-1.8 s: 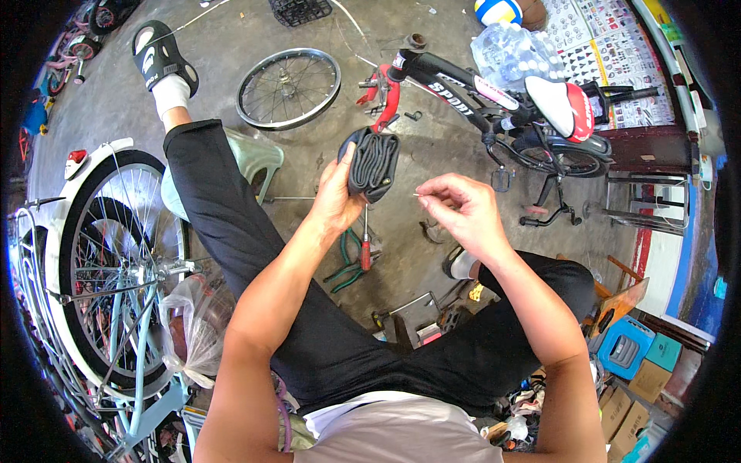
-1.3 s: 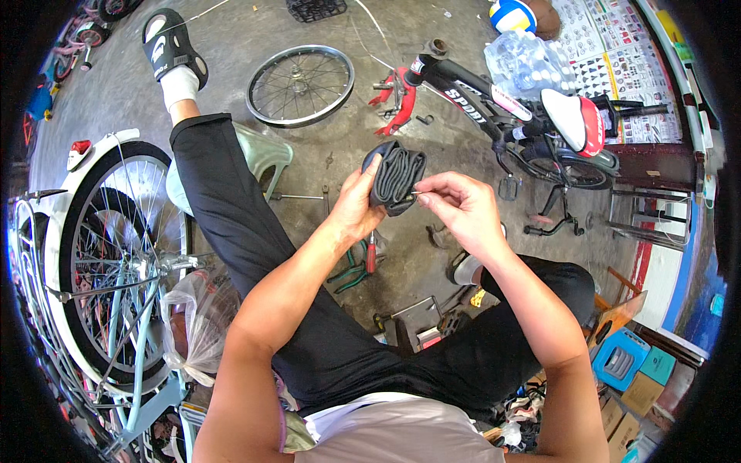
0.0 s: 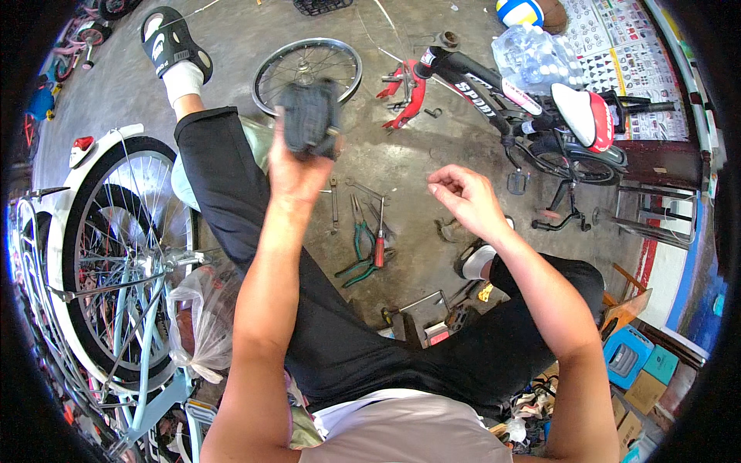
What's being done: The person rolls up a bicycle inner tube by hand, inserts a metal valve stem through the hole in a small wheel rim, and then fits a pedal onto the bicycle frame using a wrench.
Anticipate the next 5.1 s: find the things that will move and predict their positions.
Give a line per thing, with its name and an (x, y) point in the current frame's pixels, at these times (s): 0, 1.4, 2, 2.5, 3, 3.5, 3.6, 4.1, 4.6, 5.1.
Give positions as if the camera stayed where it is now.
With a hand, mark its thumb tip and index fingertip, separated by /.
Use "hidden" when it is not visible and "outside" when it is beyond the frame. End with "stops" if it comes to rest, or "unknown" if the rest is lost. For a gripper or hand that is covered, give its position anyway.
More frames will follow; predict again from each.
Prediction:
rolled black inner tube: (310, 118) (376, 156) (465, 223) (472, 231) stops
small metal valve key: hidden (508, 197) (535, 274) (536, 274) (535, 275) (535, 274) (535, 274) (531, 273) (530, 273) (524, 268)
left hand: (281, 113)/(312, 102) (339, 140)/(370, 126) (424, 209)/(459, 185) (437, 219)/(464, 191) (441, 218)/(464, 190) (450, 220)/(470, 193) stops
right hand: (434, 187)/(435, 180) (526, 203)/(522, 191) (550, 275)/(556, 270) (553, 273)/(557, 268) (552, 274)/(558, 266) (550, 275)/(554, 265) (549, 274)/(553, 265) (545, 273)/(549, 265) (542, 273)/(549, 266) (539, 258)/(548, 264)

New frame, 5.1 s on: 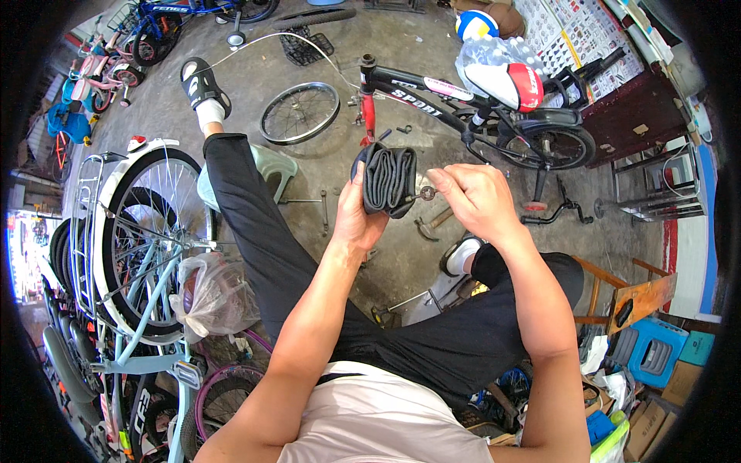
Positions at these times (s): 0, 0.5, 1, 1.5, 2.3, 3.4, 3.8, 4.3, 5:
rolled black inner tube: (387, 179) (389, 181) (388, 181) (384, 181) (382, 181) (374, 177) stops
small metal valve key: (426, 193) (424, 195) (424, 194) (420, 196) (415, 197) (411, 191) (407, 189) (410, 191) (409, 196)
left hand: (356, 165)/(380, 155) (356, 166)/(381, 156) (353, 167)/(379, 156) (352, 167)/(376, 157) (351, 166)/(374, 157) (346, 164)/(365, 152) stops
right hand: (431, 178)/(458, 192) (430, 188)/(446, 198) (437, 184)/(448, 187) (428, 187)/(450, 197) (429, 196)/(449, 203) (418, 186)/(432, 187) (414, 194)/(414, 182) (416, 199)/(423, 186) (416, 194)/(427, 194)

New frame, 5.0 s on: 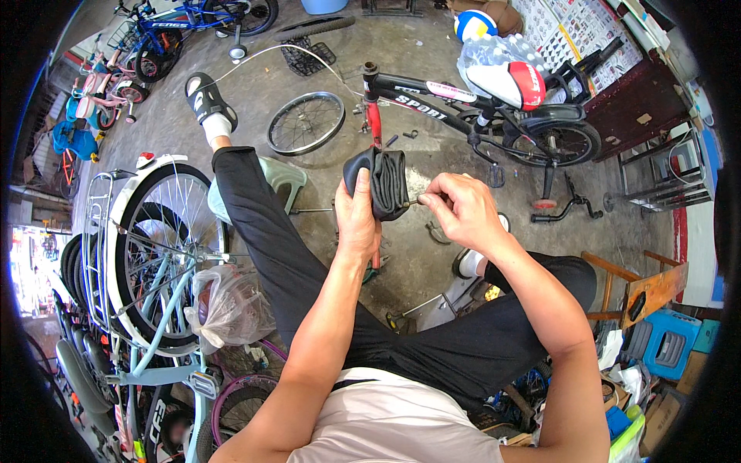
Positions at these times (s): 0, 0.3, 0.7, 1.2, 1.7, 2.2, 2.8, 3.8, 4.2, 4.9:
rolled black inner tube: (381, 183) (381, 183) (377, 180) (379, 185) (392, 180) (388, 178) (381, 178) (377, 179) (378, 184) (406, 153)
small metal valve key: (418, 201) (420, 200) (416, 199) (419, 196) (429, 186) (427, 194) (421, 204) (428, 188) (418, 184) hidden
left hand: (360, 170)/(369, 162) (365, 173)/(368, 161) (359, 170)/(362, 163) (353, 173)/(365, 166) (364, 179)/(386, 168) (363, 171)/(376, 160) (357, 166)/(368, 159) (346, 172)/(370, 162) (348, 181)/(372, 170) (402, 149)/(404, 136)
right hand: (425, 199)/(436, 199) (425, 198)/(434, 202) (422, 198)/(431, 201) (427, 197)/(438, 194) (436, 189)/(448, 185) (432, 198)/(447, 197) (425, 200)/(432, 214) (435, 190)/(444, 190) (420, 194)/(438, 167) (414, 151)/(423, 127)

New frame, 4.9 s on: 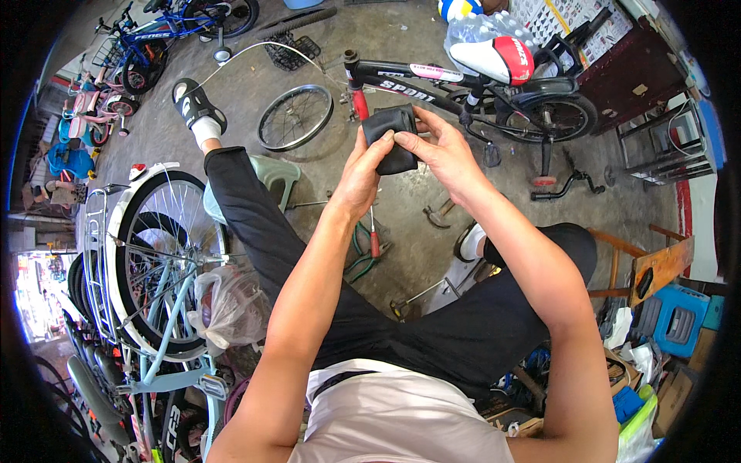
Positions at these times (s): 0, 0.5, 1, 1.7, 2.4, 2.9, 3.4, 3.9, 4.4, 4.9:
rolled black inner tube: (391, 138) (408, 147) (422, 166) (402, 182) (425, 63) (597, 206) (576, 237) (559, 259) (546, 274) (546, 272)
left hand: (385, 134)/(388, 121) (396, 138)/(393, 142) (417, 165)/(407, 164) (397, 176)/(394, 187) (432, 69)/(430, 54) (624, 199)/(597, 173) (627, 223)/(615, 193) (613, 268)/(608, 250) (594, 308)/(594, 290) (595, 314)/(594, 302)
right hand: (398, 134)/(407, 110) (409, 141)/(425, 124) (427, 151)/(428, 168) (401, 170)/(418, 184) (477, 73)/(475, 81) (599, 211)/(592, 204) (533, 273)/(538, 277) (538, 282)/(543, 284) (548, 279)/(552, 280) (541, 286)/(546, 279)

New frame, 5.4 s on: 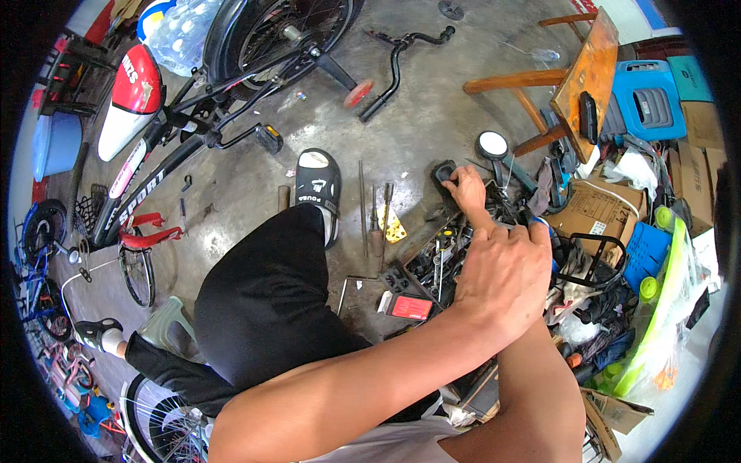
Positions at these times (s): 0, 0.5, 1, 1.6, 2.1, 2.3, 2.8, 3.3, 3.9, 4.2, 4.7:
left hand: (538, 262)/(525, 246) (539, 254)/(527, 237) (545, 245)/(534, 228) (549, 281)/(555, 259) (167, 280)/(176, 277) (234, 304)/(239, 301) (227, 291)/(228, 285) (206, 279)/(207, 273) (205, 283)/(206, 278) stops
right hand: (447, 185)/(455, 174) (440, 190)/(454, 158) (446, 201)/(461, 157) (435, 272)/(441, 251) (440, 125)/(435, 99) (69, 173)/(67, 138) (157, 286)/(139, 264) (181, 313)/(166, 295) (213, 341)/(204, 326) (213, 335)/(200, 318) (206, 326)/(193, 308)

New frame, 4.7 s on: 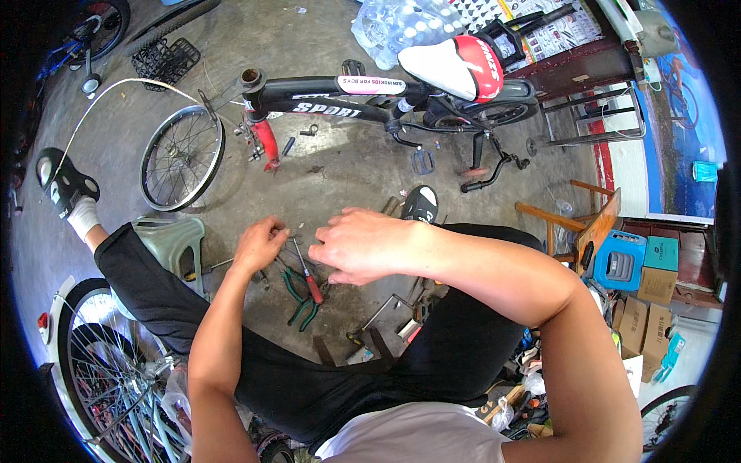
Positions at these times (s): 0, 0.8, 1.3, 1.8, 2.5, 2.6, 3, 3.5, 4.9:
small spoked wheel rim: (183, 157) (183, 157) (183, 157) (183, 157) (183, 157) (183, 157) (183, 157) (183, 157) (235, 225)
left hand: (285, 232)/(279, 227) (283, 232)/(278, 227) (286, 234)/(280, 229) (286, 233)/(280, 225) (227, 191)/(270, 179) (227, 192)/(270, 179) (230, 192)/(273, 180) (266, 201)/(269, 185) (235, 227)/(233, 233)
right hand: (338, 279)/(328, 254) (341, 277)/(331, 252) (342, 276)/(332, 251) (343, 276)/(333, 251) (343, 254)/(322, 219) (338, 250)/(314, 208) (340, 254)/(319, 217) (338, 252)/(319, 220) (378, 205)/(361, 171)

